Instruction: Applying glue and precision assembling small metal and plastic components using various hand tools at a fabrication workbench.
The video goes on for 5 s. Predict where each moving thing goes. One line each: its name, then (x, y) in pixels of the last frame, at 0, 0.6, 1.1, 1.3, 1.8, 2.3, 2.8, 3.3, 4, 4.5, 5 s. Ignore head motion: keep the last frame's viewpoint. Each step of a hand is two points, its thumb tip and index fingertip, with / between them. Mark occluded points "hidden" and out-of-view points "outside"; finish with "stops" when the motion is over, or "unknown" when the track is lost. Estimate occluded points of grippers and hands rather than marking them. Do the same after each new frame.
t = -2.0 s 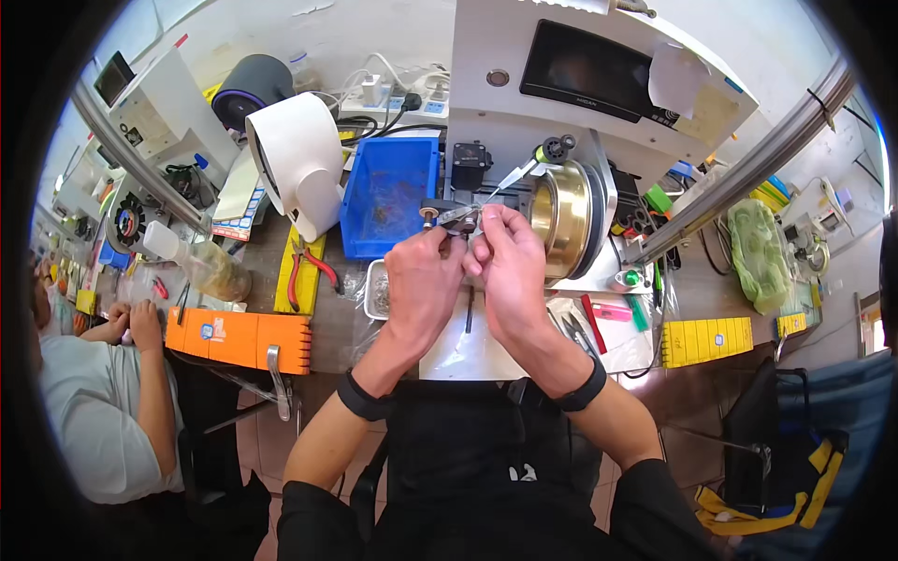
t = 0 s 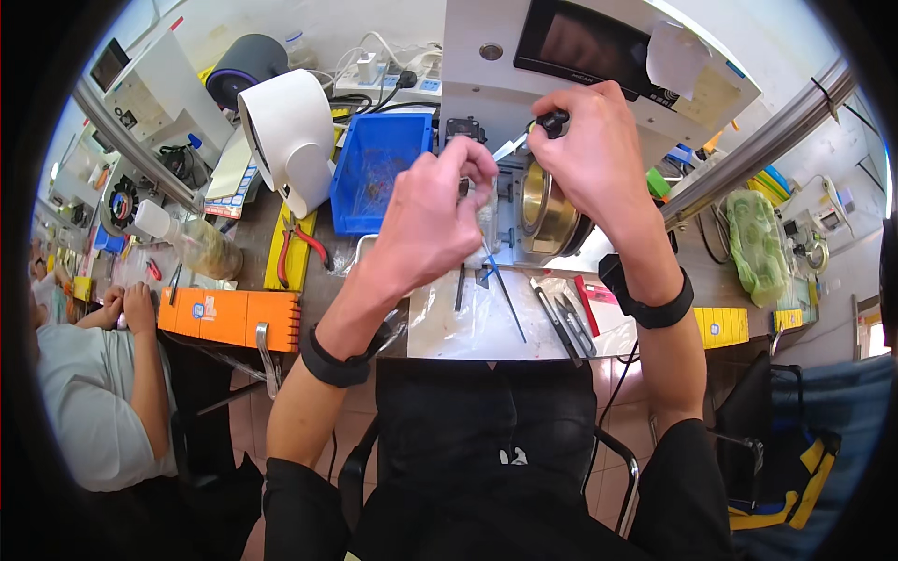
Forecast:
small fishing hook with thin line: (490, 185) (492, 246) (466, 252) (464, 250) (461, 254) (486, 253) (493, 256) (484, 255) stops
white glue bottle with blue nozzle: hidden hidden hidden hidden (777, 147) (722, 295) (611, 267) (589, 273) (595, 271) stops
left hand: (470, 192)/(476, 167) (475, 252)/(470, 232) (459, 256)/(440, 239) (455, 254)/(435, 239) (451, 257)/(432, 243) (478, 258)/(456, 241) (484, 258)/(463, 244) (474, 263)/(446, 250) stops
right hand: (537, 121)/(554, 112) (543, 122)/(549, 98) (774, 218)/(778, 215) (754, 164)/(773, 172) (758, 143)/(762, 154) (735, 308)/(718, 264) (651, 269)/(596, 238) (634, 278)/(575, 247) (617, 264)/(577, 247) stops

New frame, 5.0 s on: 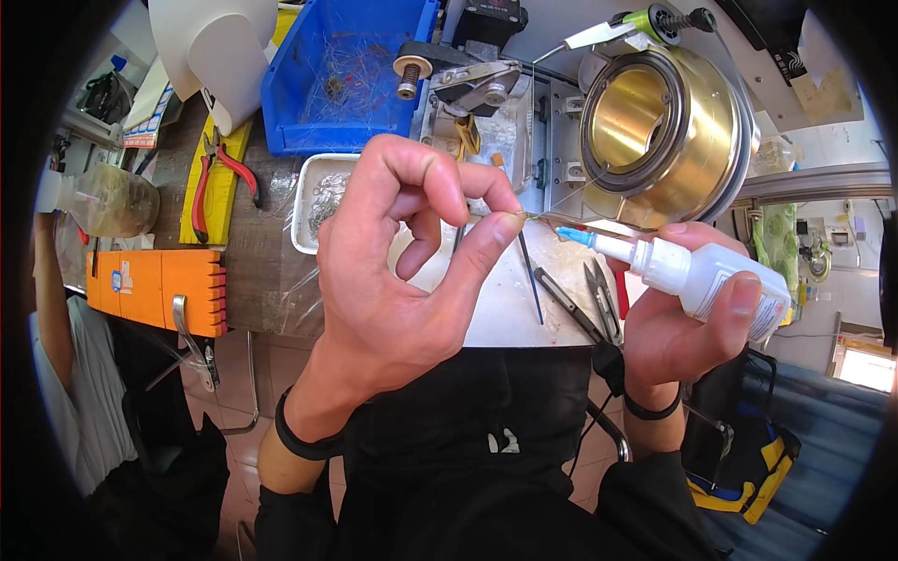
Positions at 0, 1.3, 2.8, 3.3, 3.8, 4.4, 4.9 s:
small fishing hook with thin line: (526, 215) (526, 215) (523, 214) (522, 214) (512, 205) (491, 199) (484, 198)
white glue bottle with blue nozzle: (699, 278) (698, 280) (694, 276) (707, 282) (778, 337) (860, 216) hidden
left hand: (500, 226)/(449, 204) (498, 227)/(448, 213) (497, 225)/(444, 213) (493, 223)/(439, 211) (486, 210)/(433, 201) (476, 201)/(426, 207) (471, 199)/(420, 205)
right hand: (738, 290)/(669, 232) (750, 290)/(665, 223) (744, 285)/(666, 225) (762, 293)/(684, 229) (813, 341)/(786, 318) (861, 189)/(839, 194) (795, 134)/(787, 153)

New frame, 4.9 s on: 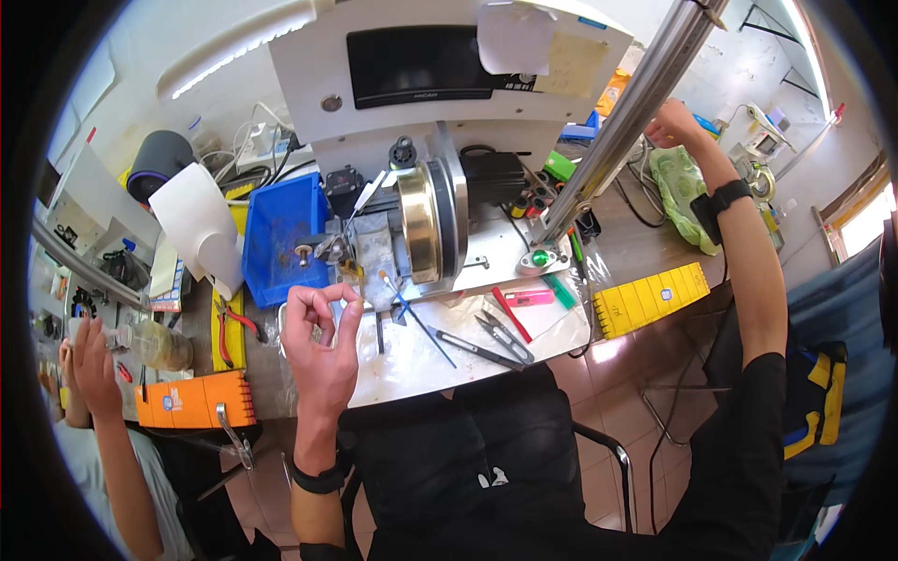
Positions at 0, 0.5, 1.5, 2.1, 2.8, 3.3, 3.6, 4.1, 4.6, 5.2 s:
small fishing hook with thin line: (362, 299) (371, 299) (374, 299) (374, 301) (373, 301) (376, 303) (376, 304) (375, 305) (384, 314) (364, 294)
slim metal utility knife: (476, 349) (476, 349) (444, 331) (418, 331) (417, 337) (418, 343) (418, 346) (419, 347) (425, 353) (483, 340)
left hand: (358, 302)/(330, 312) (362, 301)/(336, 310) (370, 304)/(339, 315) (369, 303)/(339, 316) (369, 303)/(340, 318) (370, 306)/(341, 323) (370, 306)/(341, 324) (371, 308)/(343, 327) (379, 315)/(347, 331) (356, 299)/(327, 305)
right hand: (639, 102)/(649, 121) (540, 335)/(526, 325) (478, 351)/(481, 314) (435, 336)/(415, 312) (435, 344)/(412, 323) (435, 357)/(417, 332) (436, 361)/(419, 336) (437, 363)/(419, 337) (447, 372)/(428, 346) (522, 359)/(487, 337)

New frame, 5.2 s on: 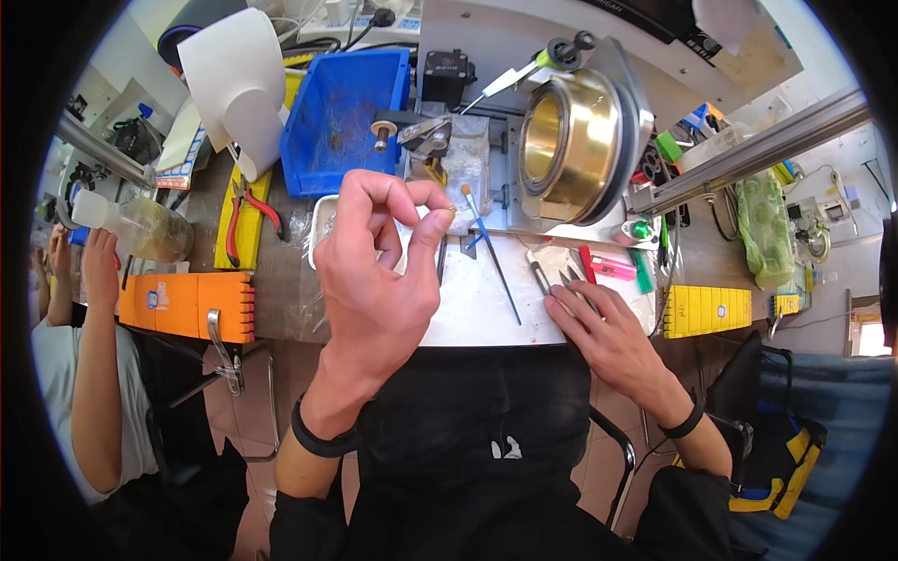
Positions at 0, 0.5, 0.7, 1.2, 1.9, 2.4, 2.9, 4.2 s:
small fishing hook with thin line: (455, 212) (530, 131) (536, 131) (648, 170) (746, 223) (753, 243) (765, 247) (788, 328)
left hand: (437, 216)/(399, 215) (513, 135)/(504, 99) (523, 132)/(521, 97) (518, 130)/(516, 93) unknown
right hand: (584, 333)/(558, 299) (603, 172)/(596, 159) (587, 172)/(578, 161) (574, 171)/(563, 151) (757, 244)/(748, 230) (761, 257)/(755, 240) (768, 257)/(761, 242) (788, 336)/(787, 327)

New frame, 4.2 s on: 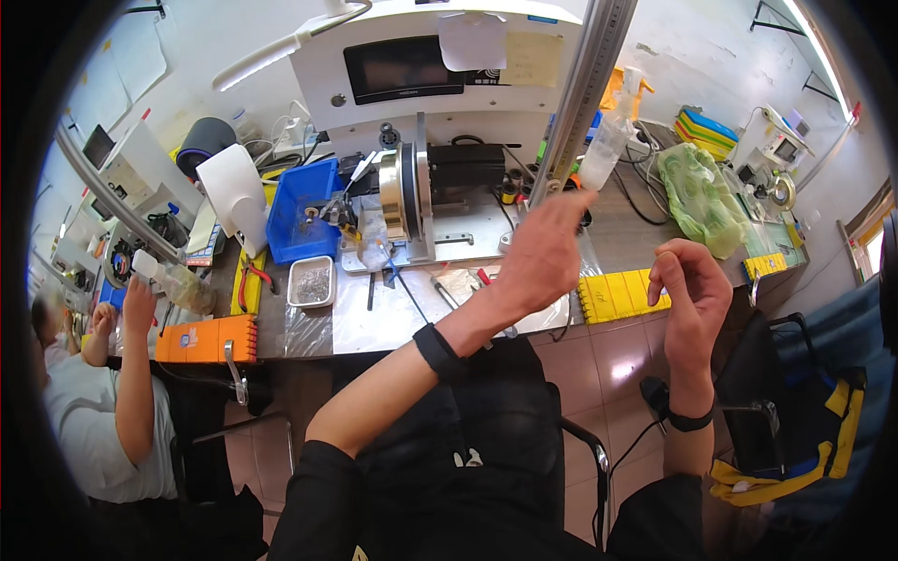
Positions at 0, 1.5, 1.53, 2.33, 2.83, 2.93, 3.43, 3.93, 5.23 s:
small fishing hook with thin line: (659, 251) hidden hidden hidden hidden hidden (470, 414) (478, 389) (477, 386)
left hand: (572, 240)/(581, 197) (457, 406)/(459, 376) (455, 402)/(457, 373) (450, 386)/(451, 364) (437, 376)/(442, 360) (435, 371)/(440, 357) (464, 384)/(484, 387) (470, 394)/(480, 377) (464, 382)/(471, 375)

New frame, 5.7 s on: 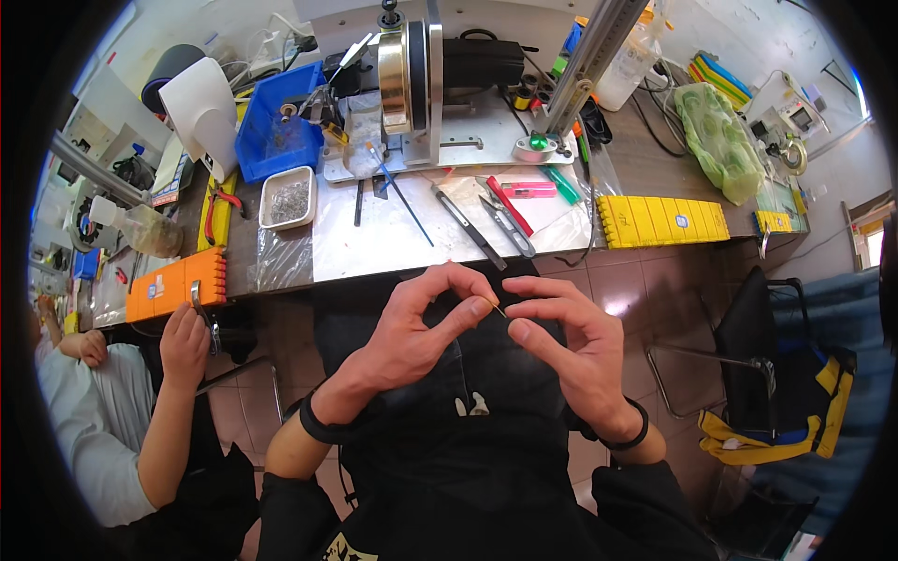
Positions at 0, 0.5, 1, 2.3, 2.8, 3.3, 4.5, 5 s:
left hand: (483, 306)/(488, 295) (486, 311)/(486, 301) (455, 265)/(459, 263) (460, 278)/(466, 261) (472, 309)/(486, 294) (479, 311)/(489, 296) (487, 315)/(495, 278) (489, 322)/(503, 296)

